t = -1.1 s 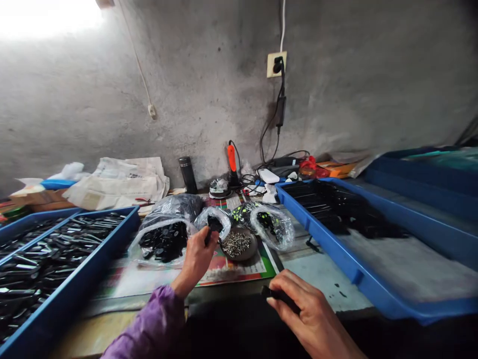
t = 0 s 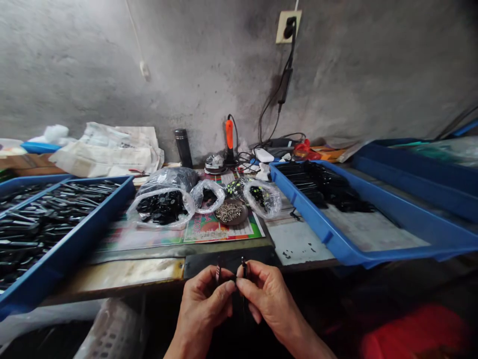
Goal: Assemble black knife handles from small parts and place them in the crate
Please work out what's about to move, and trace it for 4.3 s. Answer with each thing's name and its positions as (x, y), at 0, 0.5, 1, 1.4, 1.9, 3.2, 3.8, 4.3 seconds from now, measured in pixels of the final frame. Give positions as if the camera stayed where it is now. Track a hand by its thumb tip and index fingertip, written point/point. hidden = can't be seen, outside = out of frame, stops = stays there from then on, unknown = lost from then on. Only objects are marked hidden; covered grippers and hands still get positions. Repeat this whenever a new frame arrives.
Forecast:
black knife handle: (243, 277) (231, 286) (227, 297) (227, 302) stops
small black plastic insert: (217, 274) (207, 275) (215, 276) (221, 275) (215, 271) (211, 282) (223, 296) hidden
left hand: (239, 279)/(232, 281) (227, 279)/(223, 279) (222, 283)/(225, 285) (224, 283)/(227, 286) (225, 283)/(224, 281) (214, 287)/(213, 299) (229, 304)/(230, 310) (231, 306)/(234, 314)
right hand: (234, 279)/(237, 286) (226, 294)/(231, 304) (226, 310)/(235, 317) (226, 313)/(232, 320) (223, 308)/(233, 321) (222, 310)/(219, 304) (222, 312)/(218, 298) (224, 315)/(217, 293)

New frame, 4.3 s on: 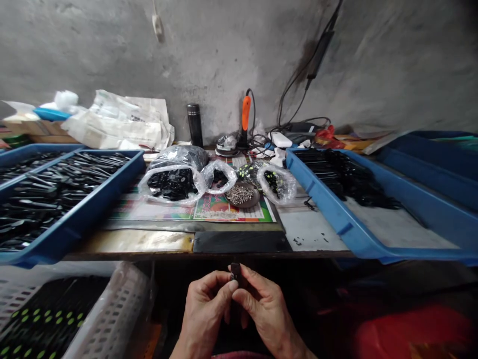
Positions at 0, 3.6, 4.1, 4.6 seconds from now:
black knife handle: (237, 278) hidden hidden (194, 263)
black plastic handle piece: hidden hidden (194, 186) (213, 219)
right hand: (233, 289)/(225, 269) (194, 190)/(195, 189) (195, 188)/(194, 189) (207, 222)/(210, 226)

